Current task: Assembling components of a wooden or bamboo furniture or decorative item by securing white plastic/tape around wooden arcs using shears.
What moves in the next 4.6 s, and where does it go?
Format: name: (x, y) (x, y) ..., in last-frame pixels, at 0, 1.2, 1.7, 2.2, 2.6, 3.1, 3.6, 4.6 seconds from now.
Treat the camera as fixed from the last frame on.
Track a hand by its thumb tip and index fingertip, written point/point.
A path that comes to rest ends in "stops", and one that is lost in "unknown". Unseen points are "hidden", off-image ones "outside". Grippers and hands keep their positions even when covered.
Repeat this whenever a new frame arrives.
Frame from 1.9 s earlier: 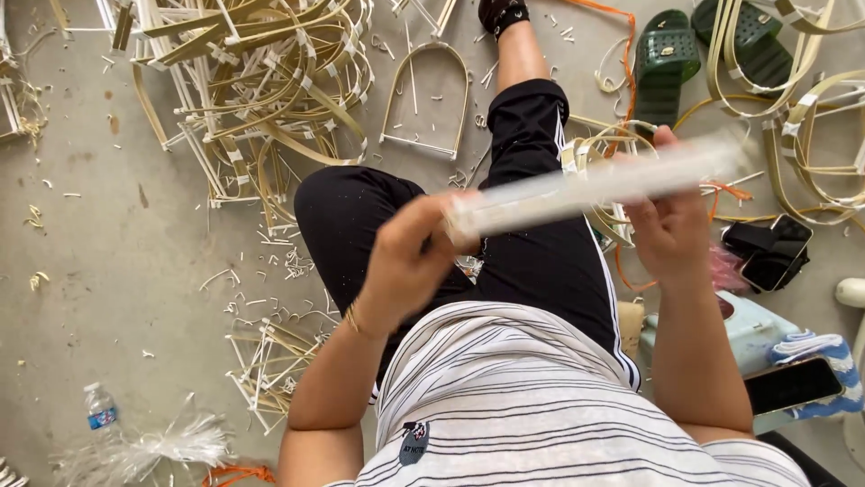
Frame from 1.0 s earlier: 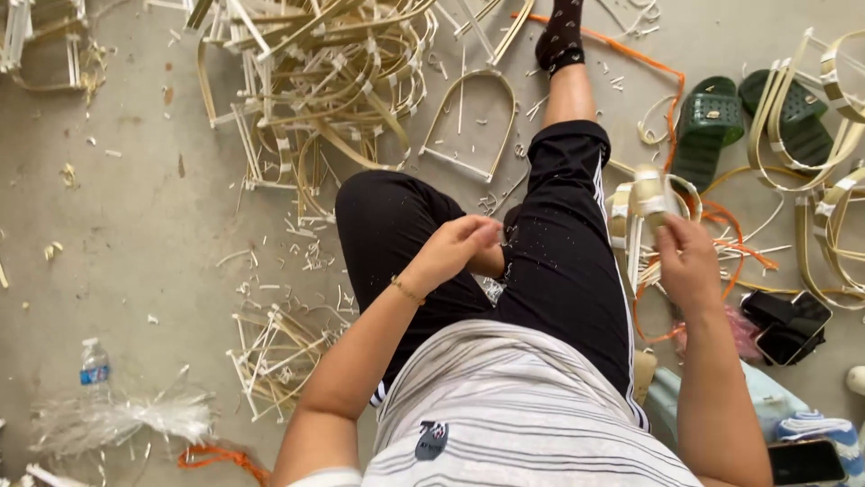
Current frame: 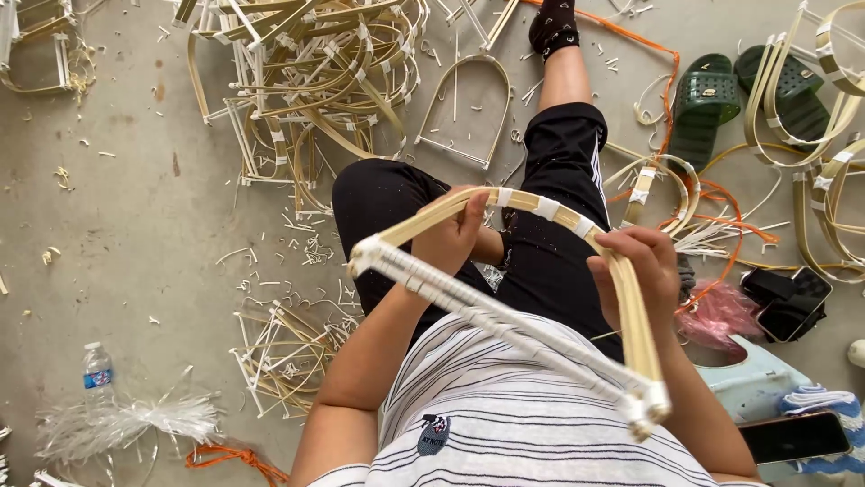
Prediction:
bamboo arch frame with white crossbar: (520, 291) (636, 184) (653, 203) (665, 303) (645, 192) (583, 199) (550, 220) (570, 223)
left hand: (485, 197)/(486, 188) (504, 224)/(491, 231) (504, 232)/(497, 201) (526, 227)/(524, 202) (496, 203)/(496, 185) (484, 208)/(482, 190) (476, 166)/(475, 165) (598, 171)/(615, 148)
right hand: (590, 256)/(604, 236) (613, 231)/(597, 219) (594, 234)/(579, 217) (601, 217)/(593, 203) (583, 237)/(577, 225) (620, 221)/(616, 198) (587, 253)/(596, 214) (611, 207)/(601, 196)

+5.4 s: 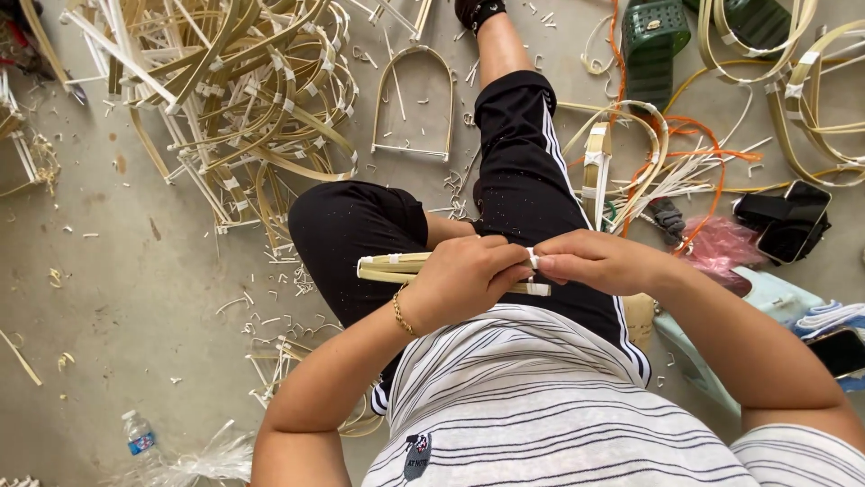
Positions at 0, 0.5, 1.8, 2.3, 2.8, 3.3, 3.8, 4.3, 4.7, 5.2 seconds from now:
bamboo arch frame with white crossbar: (453, 271) (489, 254) (385, 246) (378, 262) (439, 324) (452, 363) (455, 361) (377, 283) (203, 30) (224, 20)
red-handled pruning shears: hidden hidden (562, 238) (631, 234) (613, 228) (549, 275) (541, 271) (595, 211) (602, 230) (585, 230)
left hand: (528, 276)/(523, 266) (535, 247)/(530, 230) (431, 190)/(445, 196) (444, 190)/(456, 180) (489, 233)/(506, 207) (490, 252)/(505, 242) (496, 259)/(511, 252) (390, 164)/(406, 176) (266, 153)/(239, 144) (351, 197)/(347, 194)
right hand: (540, 260)/(557, 281) (556, 220)/(546, 237) (589, 265)/(589, 264) (656, 237)/(654, 224) (618, 274)/(610, 242) (564, 333)/(547, 259) (553, 317)/(535, 253) (582, 246)/(579, 216) (608, 253)/(624, 225) (626, 169)/(643, 145)

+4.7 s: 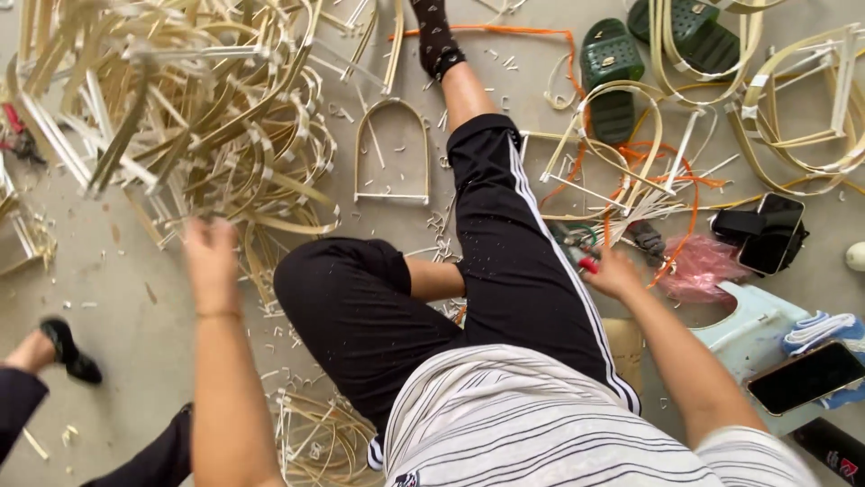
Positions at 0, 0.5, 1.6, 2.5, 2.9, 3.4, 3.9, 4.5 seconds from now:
bamboo arch frame with white crossbar: (149, 122) (169, 109) hidden hidden hidden hidden hidden hidden
bamboo arch frame with white crossbar: (649, 149) (643, 160) (417, 245) (448, 305) (435, 312) (398, 310) (368, 337) (398, 344)
red-handled pruning shears: (574, 250) (558, 252) hidden hidden hidden hidden (556, 254) (578, 255)
left hand: (225, 225)/(199, 219) (314, 255)/(311, 251) (376, 265)/(377, 238) (357, 268)/(350, 248) (353, 265)/(360, 254) (330, 232)/(335, 214) (378, 257)/(395, 260) (413, 264)/(429, 250)
right hand: (582, 274)/(595, 243) (590, 188)/(603, 163) (474, 347)/(472, 336) (520, 301)/(507, 274) (512, 338)/(500, 306) (558, 285)/(557, 254) (566, 275)/(573, 257) (595, 279)/(605, 255)

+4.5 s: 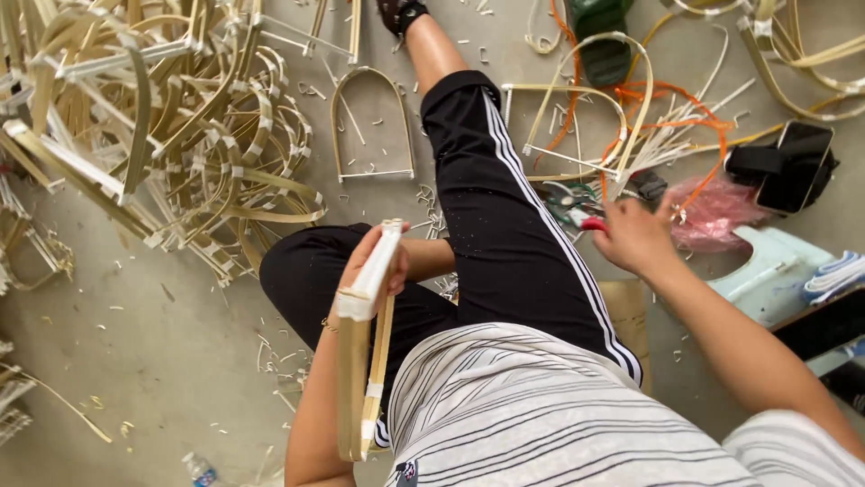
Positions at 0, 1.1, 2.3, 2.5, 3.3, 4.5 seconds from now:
bamboo arch frame with white crossbar: (368, 331) (394, 404) (413, 379) (395, 379) (389, 366) (388, 397)
red-handled pruning shears: (574, 210) (512, 266) (482, 286) (516, 229) (466, 239) (489, 306)
left hand: (387, 242)/(404, 225) (423, 286)/(444, 276) (433, 274)/(447, 268) (413, 266)/(427, 250) (427, 277)/(443, 280) (422, 280)/(443, 305)
right hand: (596, 233)/(607, 206) (516, 309)/(515, 275) (514, 311)/(496, 263) (521, 275)/(521, 247) (486, 288)/(470, 242) (519, 334)/(487, 264)

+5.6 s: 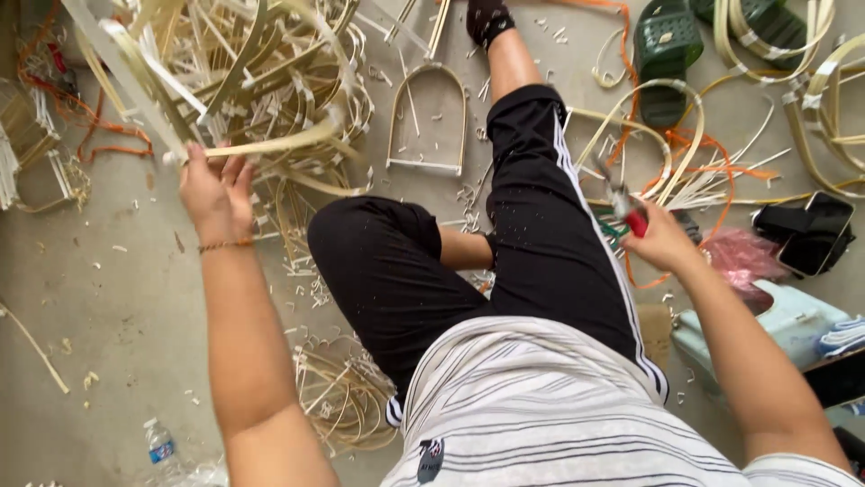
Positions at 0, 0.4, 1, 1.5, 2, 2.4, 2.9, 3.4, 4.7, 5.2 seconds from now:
bamboo arch frame with white crossbar: (203, 95) (163, 77) hidden hidden hidden hidden hidden hidden hidden hidden
bamboo arch frame with white crossbar: (642, 142) (642, 142) (606, 149) (507, 224) (495, 237) (499, 260) (468, 242) (443, 306) (439, 283) (355, 305)
red-handled pruning shears: (622, 200) (591, 212) hidden hidden hidden hidden hidden hidden (575, 260) (588, 265)
left hand: (201, 148)/(219, 149) (324, 206)/(319, 204) (417, 209)/(376, 168) (415, 213)/(423, 193) (405, 242)/(394, 207) (403, 289)/(410, 260) (356, 209)/(349, 178) (499, 294)/(503, 288) (391, 197)/(400, 172) (429, 220)/(445, 216)
right hand: (617, 244)/(631, 204) (590, 221)/(601, 196) (638, 189)/(636, 165) (555, 277)/(540, 227) (549, 266)/(533, 230) (566, 247)/(544, 211) (526, 282)/(517, 227) (533, 283)/(534, 304) (589, 272)/(596, 261) (596, 275)/(612, 258)

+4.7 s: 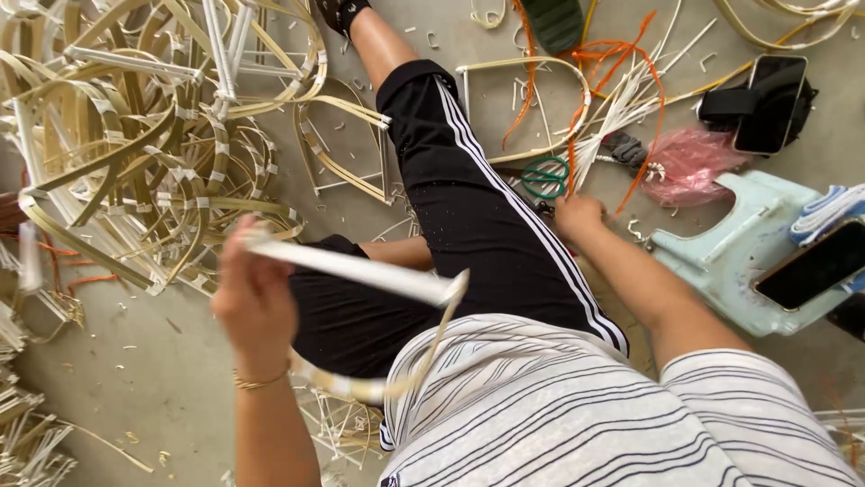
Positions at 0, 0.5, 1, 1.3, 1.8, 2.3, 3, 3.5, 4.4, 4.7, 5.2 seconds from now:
bamboo arch frame with white crossbar: (358, 318) (296, 355) (397, 417) (404, 423) (411, 397) (106, 255) hidden hidden hidden hidden hidden
bamboo arch frame with white crossbar: (524, 111) (524, 111) (524, 111) (524, 111) (524, 111) (524, 111) (532, 112) (633, 75) (417, 199) (476, 215) (457, 255)
red-handled pruning shears: (543, 210) (556, 213) (516, 248) (473, 291) (464, 283) (515, 170) hidden hidden hidden hidden hidden
left hand: (272, 251)/(268, 226) (345, 245)/(362, 234) (391, 289)/(404, 257) (393, 298)/(400, 273) (403, 289)/(415, 272) (89, 286)/(112, 279) (266, 261)/(264, 259) (286, 261)/(277, 252) (374, 261)/(368, 241) (390, 317)/(378, 279) (350, 308)/(345, 270)
right hand: (559, 218)/(565, 204) (566, 221)/(578, 198) (545, 303)/(509, 237) (513, 344)/(462, 274) (488, 327)/(462, 277) (529, 216)/(518, 172) (556, 172)/(555, 164) (736, 54)/(734, 97) (482, 307)/(472, 264) (515, 194)/(502, 181) (507, 235)/(496, 215)

